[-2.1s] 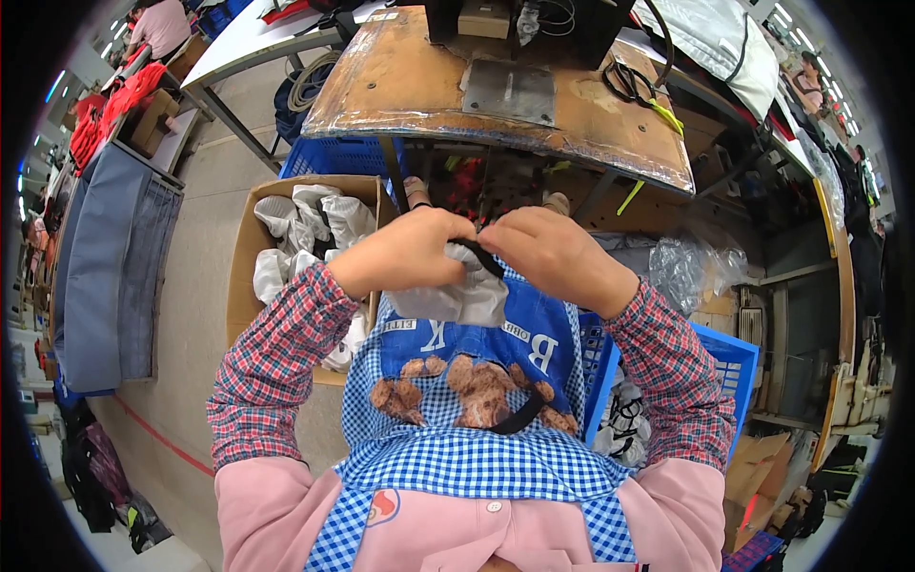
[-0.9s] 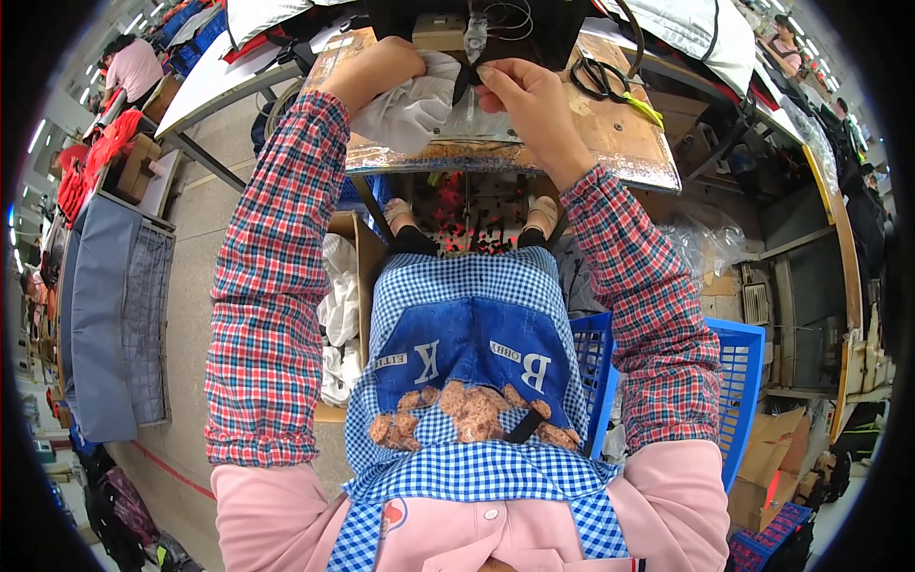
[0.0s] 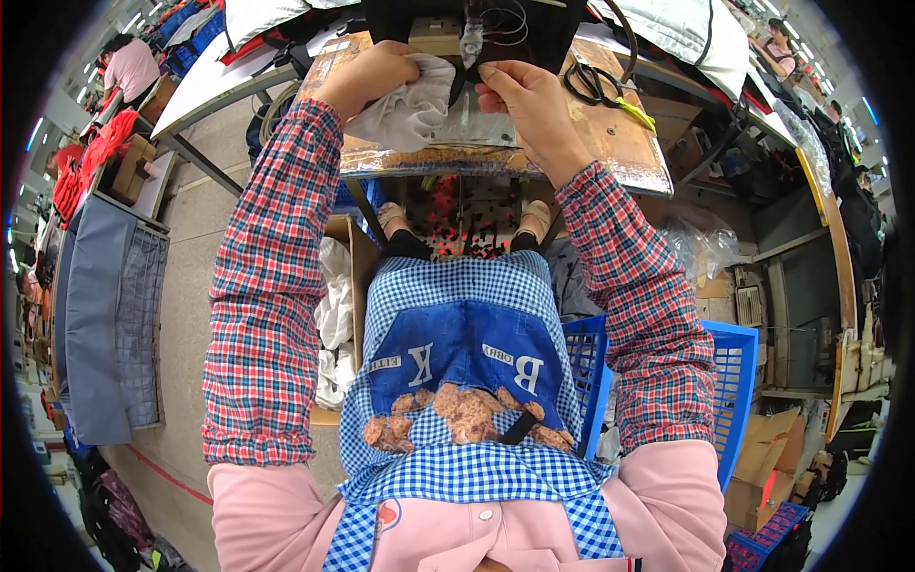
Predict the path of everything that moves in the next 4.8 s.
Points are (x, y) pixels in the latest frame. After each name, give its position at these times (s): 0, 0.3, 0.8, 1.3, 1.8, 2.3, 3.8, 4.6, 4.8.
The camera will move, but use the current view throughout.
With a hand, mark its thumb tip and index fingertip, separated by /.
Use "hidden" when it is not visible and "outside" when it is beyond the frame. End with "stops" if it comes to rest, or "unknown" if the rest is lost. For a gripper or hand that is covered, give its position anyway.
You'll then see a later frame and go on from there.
white fabric pouch with black strap: (407, 109) (405, 108) (406, 125) (416, 200) (405, 244) (404, 194) (444, 141) stops
left hand: (414, 79)/(423, 70) (410, 74)/(421, 58) (406, 92)/(423, 75) (420, 167)/(420, 128) (422, 205)/(433, 191) (433, 141)/(435, 140) (448, 76)/(451, 79) (443, 75)/(449, 78) (440, 78)/(449, 80)
right hand: (484, 68)/(476, 70) (486, 68)/(476, 70) (484, 79)/(473, 86) (454, 148)/(441, 160) (451, 176)/(445, 192) (467, 125)/(461, 143) (482, 69)/(480, 79) (490, 64)/(486, 73) (497, 71)/(493, 80)

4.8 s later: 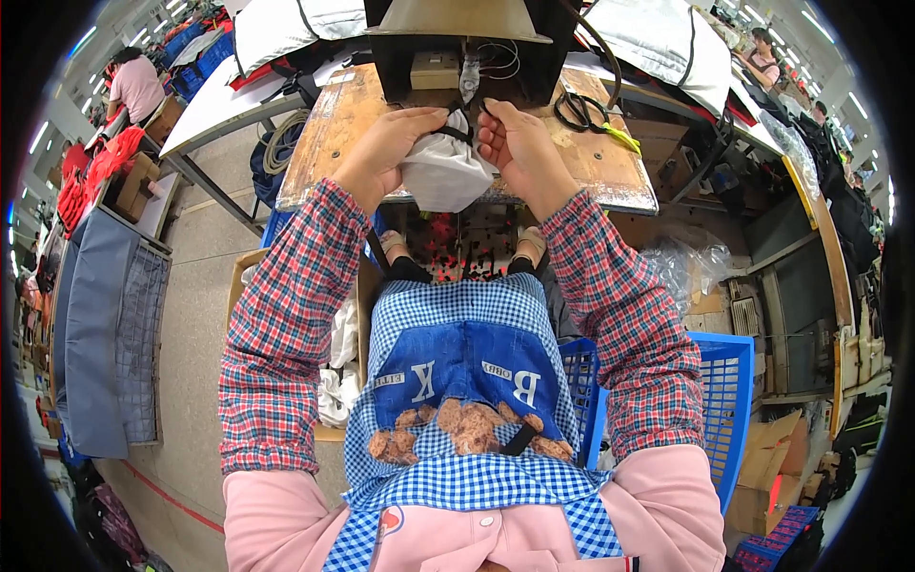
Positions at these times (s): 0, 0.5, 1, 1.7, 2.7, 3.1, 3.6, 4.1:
white fabric pouch with black strap: (445, 169) (427, 232) (417, 234) (419, 184) (425, 159) (432, 200) (443, 264) (437, 262)
left hand: (443, 111)/(449, 113) (449, 175)/(454, 177) (437, 179)/(438, 177) (435, 125)/(440, 132) (443, 106)/(443, 106) (457, 148)/(458, 148) (473, 213)/(473, 214) (468, 208)/(466, 213)
right hand: (493, 104)/(489, 112) (477, 177)/(475, 169) (563, 151)/(547, 156) (502, 192)/(491, 192) (528, 207)/(515, 206) (518, 201)/(510, 195) (520, 194)/(521, 195) (533, 180)/(527, 192)

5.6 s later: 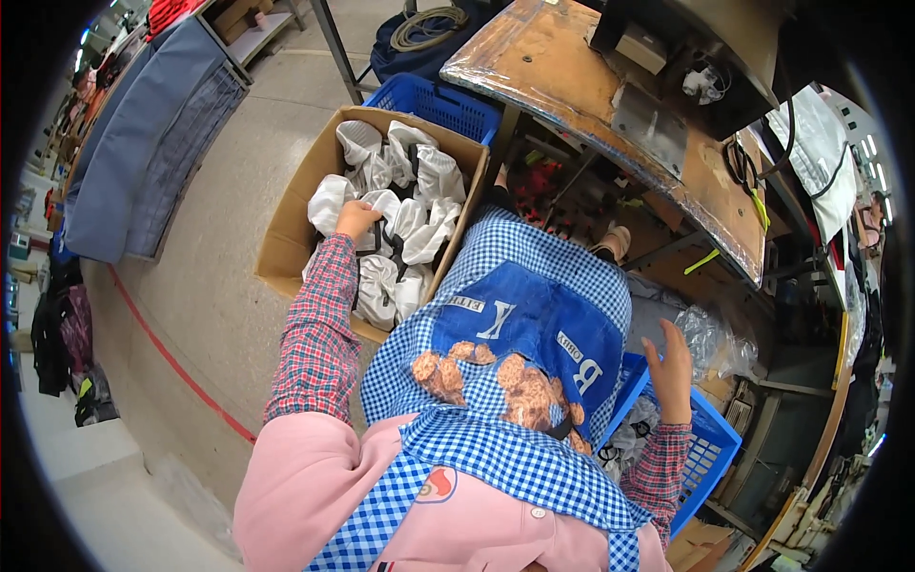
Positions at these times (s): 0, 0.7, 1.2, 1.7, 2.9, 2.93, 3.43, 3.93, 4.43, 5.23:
white fabric pouch with black strap: (379, 212) (496, 183) (565, 321) (581, 318) (513, 317) (516, 317) (536, 305) (605, 181) (620, 128) (627, 117)
left hand: (379, 211)/(369, 213) (469, 184)/(482, 160) (536, 250)/(558, 229) (587, 294)/(577, 283) (555, 308)/(568, 293) (556, 309)/(570, 295) (574, 304)/(581, 295) (635, 163)/(640, 171) (649, 103)/(645, 109) (659, 93)/(657, 100)
right hand: (651, 342)/(665, 322) (585, 287)/(581, 271) (584, 314)/(571, 290) (609, 290)/(599, 275) (594, 311)/(598, 294) (592, 314)/(597, 295) (620, 300)/(622, 288) (688, 182)/(687, 180) (691, 126)/(688, 130) (699, 112)/(696, 110)

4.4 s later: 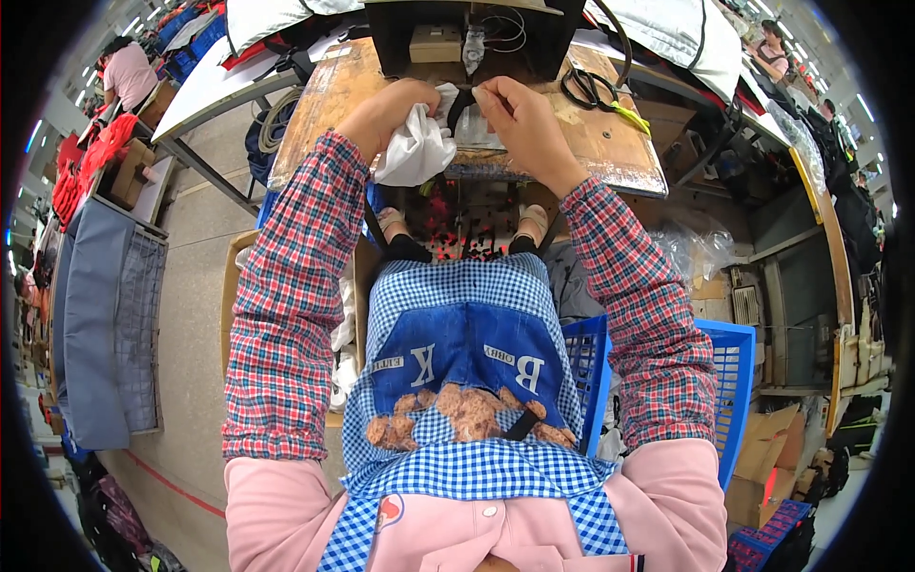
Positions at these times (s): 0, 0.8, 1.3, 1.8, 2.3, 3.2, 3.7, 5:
white fabric pouch with black strap: (417, 146) (420, 131) (420, 129) (416, 140) (429, 186) (419, 229) (444, 158) (465, 140)
left hand: (434, 104)/(432, 112) (437, 88)/(438, 96) (432, 92)/(434, 94) (434, 106)/(455, 97) (428, 166)/(424, 127) (435, 176)/(437, 162) (447, 99)/(451, 107) (449, 80)/(461, 91)
right hand: (478, 98)/(483, 101) (481, 78)/(485, 76) (484, 76)/(484, 76) (484, 88)/(480, 101) (466, 147)/(454, 154) (466, 158)/(463, 172) (475, 91)/(474, 106) (483, 74)/(480, 83)

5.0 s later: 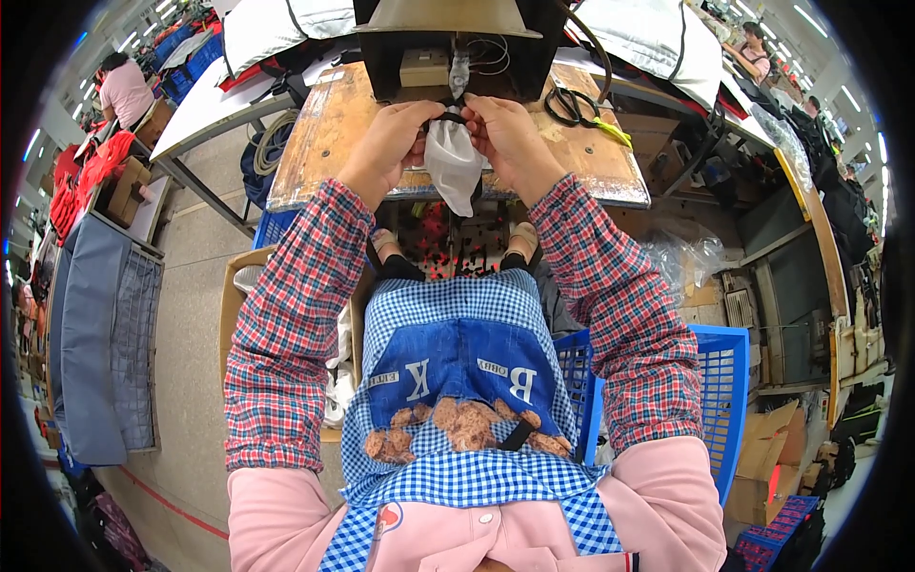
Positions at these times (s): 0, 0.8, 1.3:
white fabric pouch with black strap: (453, 162) (453, 162) (425, 181)
left hand: (437, 104)/(448, 114) (435, 104)/(448, 113) (413, 112)/(422, 123)
right hand: (469, 97)/(466, 107) (469, 98)/(464, 108) (486, 126)/(478, 147)

